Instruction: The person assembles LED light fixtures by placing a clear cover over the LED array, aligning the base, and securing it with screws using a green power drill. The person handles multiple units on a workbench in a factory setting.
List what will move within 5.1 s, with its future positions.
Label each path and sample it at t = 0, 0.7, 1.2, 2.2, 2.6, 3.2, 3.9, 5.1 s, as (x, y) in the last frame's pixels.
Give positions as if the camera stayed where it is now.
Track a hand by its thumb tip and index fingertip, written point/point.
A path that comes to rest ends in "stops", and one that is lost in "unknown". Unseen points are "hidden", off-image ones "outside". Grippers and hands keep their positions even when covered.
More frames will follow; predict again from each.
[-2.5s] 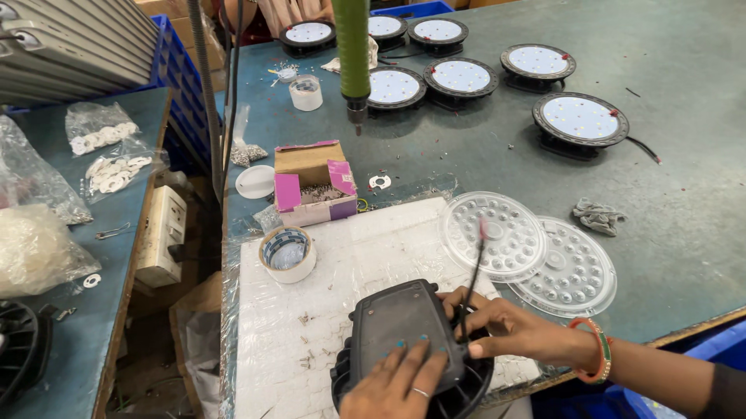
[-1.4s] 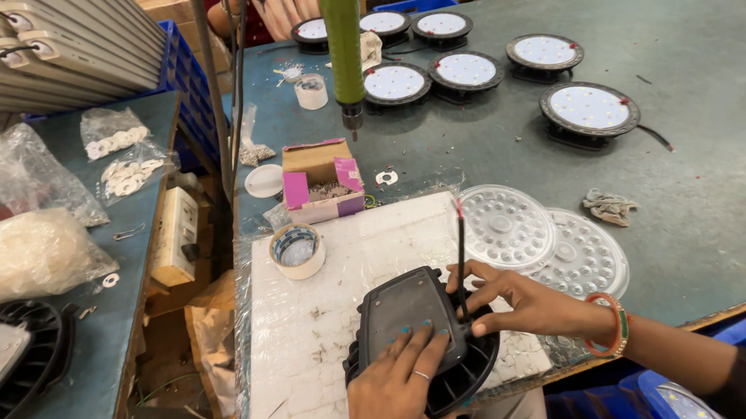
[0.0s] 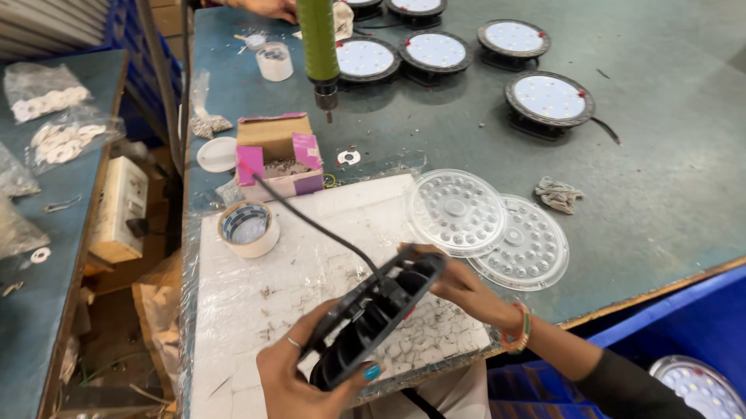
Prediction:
round black LED light fixture: (373, 320) (375, 293) (372, 291) (373, 287) (377, 290) (377, 290) (377, 290) (365, 292)
clear round lens cover: (456, 212) (456, 212) (456, 212) (456, 212) (450, 214) (445, 214) (454, 206) (289, 343)
left hand: (363, 367)/(338, 302) (302, 262)/(302, 249) (303, 269)/(307, 252) (307, 267)/(302, 251) (391, 212)/(387, 204) (427, 191)/(415, 189) (406, 191)/(398, 194) (208, 362)/(209, 346)
right hand: (427, 289)/(409, 251) (426, 286)/(428, 279) (406, 249)/(410, 235) (449, 225)/(448, 219) (468, 216)/(480, 182) (475, 204)/(481, 181) (492, 192)/(494, 174) (363, 259)/(352, 231)

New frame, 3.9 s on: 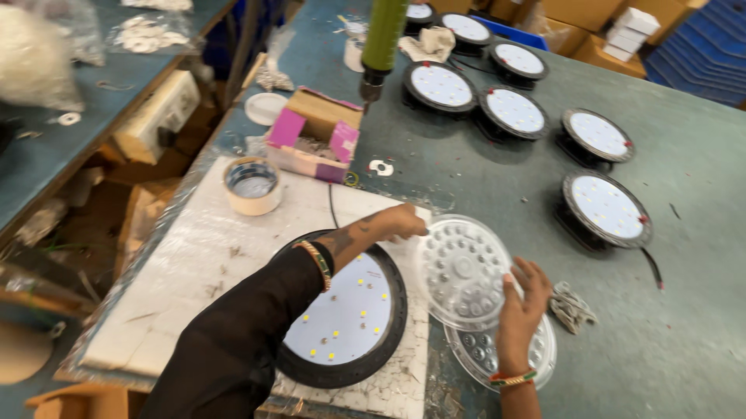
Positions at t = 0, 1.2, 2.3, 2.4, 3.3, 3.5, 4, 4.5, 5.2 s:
round black LED light fixture: (338, 310) (322, 306) (326, 301) (326, 304) (327, 306) (327, 306) (327, 306) (324, 303) (326, 298)
clear round lens cover: (464, 271) (238, 312) (264, 322) (261, 321) (338, 302) (340, 300) (339, 309) (336, 312) (346, 308)
left hand: (423, 231)/(415, 231) (151, 289)/(161, 275) (175, 279)/(184, 266) (174, 280)/(182, 266) (274, 299)/(260, 246) (272, 292)/(286, 251) (265, 311)/(294, 258) (263, 292)/(263, 250) (253, 282)/(258, 253)
right hand: (506, 278)/(517, 261) (336, 273)/(342, 241) (330, 271)/(331, 252) (332, 270)/(330, 253) (385, 298)/(394, 260) (387, 299)/(395, 267) (381, 302)/(391, 272) (389, 306)/(396, 281) (392, 303)/(402, 280)

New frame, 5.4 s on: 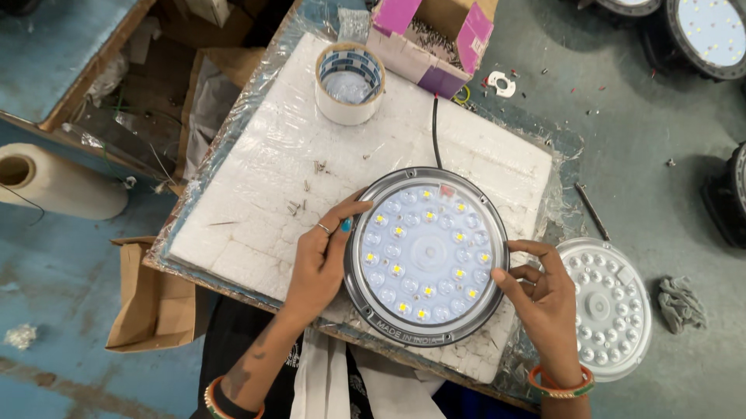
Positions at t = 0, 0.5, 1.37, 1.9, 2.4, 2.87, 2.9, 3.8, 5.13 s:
round black LED light fixture: (428, 256) (425, 255) (426, 256) (426, 254) (429, 251) (428, 251) (428, 252) (421, 254) (460, 248)
clear round lens cover: (429, 255) (425, 255) (426, 256) (425, 254) (427, 253) (425, 255) (425, 256) (418, 254) (448, 244)
left hand: (346, 228)/(367, 205) (358, 238)/(376, 210) (359, 234)/(374, 209) stops
right hand: (495, 272)/(510, 247) (485, 285)/(506, 249) (485, 294)/(509, 251) (486, 291)/(508, 249) (486, 288)/(510, 241) (486, 285)/(502, 243) (486, 285)/(502, 243) (483, 287)/(498, 243) (523, 303)/(518, 253)

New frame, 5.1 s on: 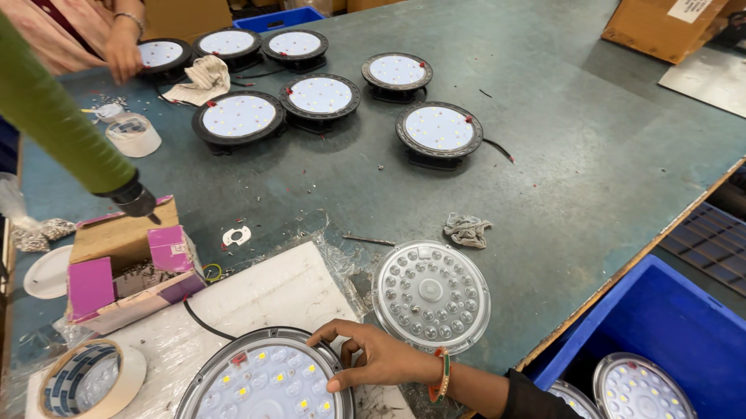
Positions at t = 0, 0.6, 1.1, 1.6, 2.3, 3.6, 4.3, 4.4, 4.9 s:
round black LED light fixture: (268, 396) (257, 408) (256, 414) outside outside stops
clear round lens cover: (268, 396) (258, 408) (256, 414) outside outside stops
right hand: (331, 388)/(311, 345) (325, 390)/(308, 344) (321, 396)/(305, 349) (321, 398)/(304, 347) (188, 318)/(171, 298) (140, 271)/(87, 270) (136, 278)/(111, 276) (135, 280)/(115, 276) (133, 270)/(128, 261)

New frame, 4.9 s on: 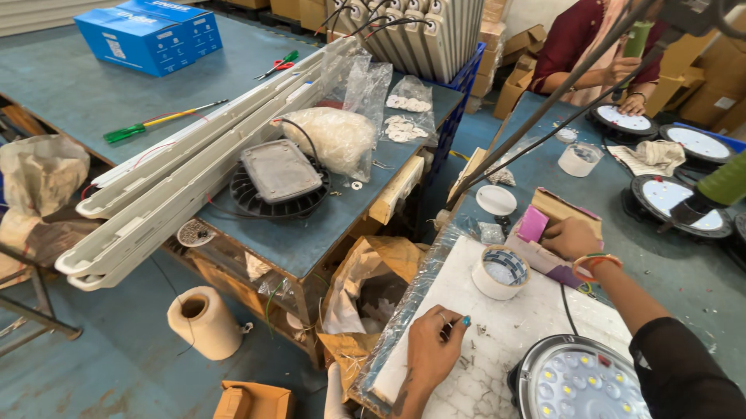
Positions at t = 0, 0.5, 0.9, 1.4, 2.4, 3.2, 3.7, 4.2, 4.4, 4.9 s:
handful of small screws: hidden (565, 238) (576, 245) (506, 330) hidden hidden hidden (505, 349) stops
left hand: (465, 321)/(464, 323) (468, 322)/(464, 325) (465, 316)/(465, 315) (460, 311)/(464, 306) (457, 345)/(463, 331) unknown
right hand: (545, 245)/(544, 238) (567, 239)/(569, 233) (567, 249)/(568, 242) (488, 341)/(481, 334) (496, 366)/(492, 359) (483, 361)/(479, 348) (488, 327)/(483, 317) (475, 314)/(466, 305) (478, 316)/(468, 307) (506, 315)/(497, 309)

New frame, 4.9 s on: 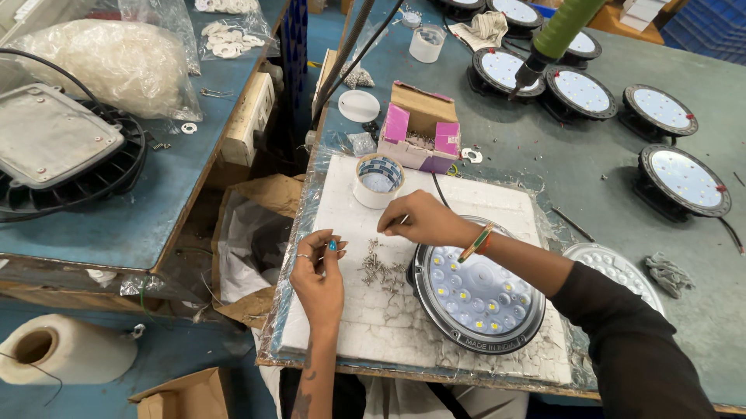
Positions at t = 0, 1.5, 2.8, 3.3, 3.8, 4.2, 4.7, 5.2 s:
green electric screwdriver: (562, 37) (562, 37) (562, 37) (589, 81) (619, 130) (646, 174) (677, 207) (689, 210)
single small screw: hidden hidden hidden hidden hidden hidden (336, 261) (480, 286)
left hand: (331, 244)/(331, 233) (337, 246)/(339, 236) (378, 265)/(382, 251) (392, 267)/(394, 259) (390, 259)/(388, 256) (318, 250)/(321, 248) (333, 267)/(332, 259) (465, 297)/(474, 286)
right hand: (390, 231)/(381, 228) (377, 247)/(377, 244) (560, 78)/(560, 76) (457, 87)/(464, 81) unknown

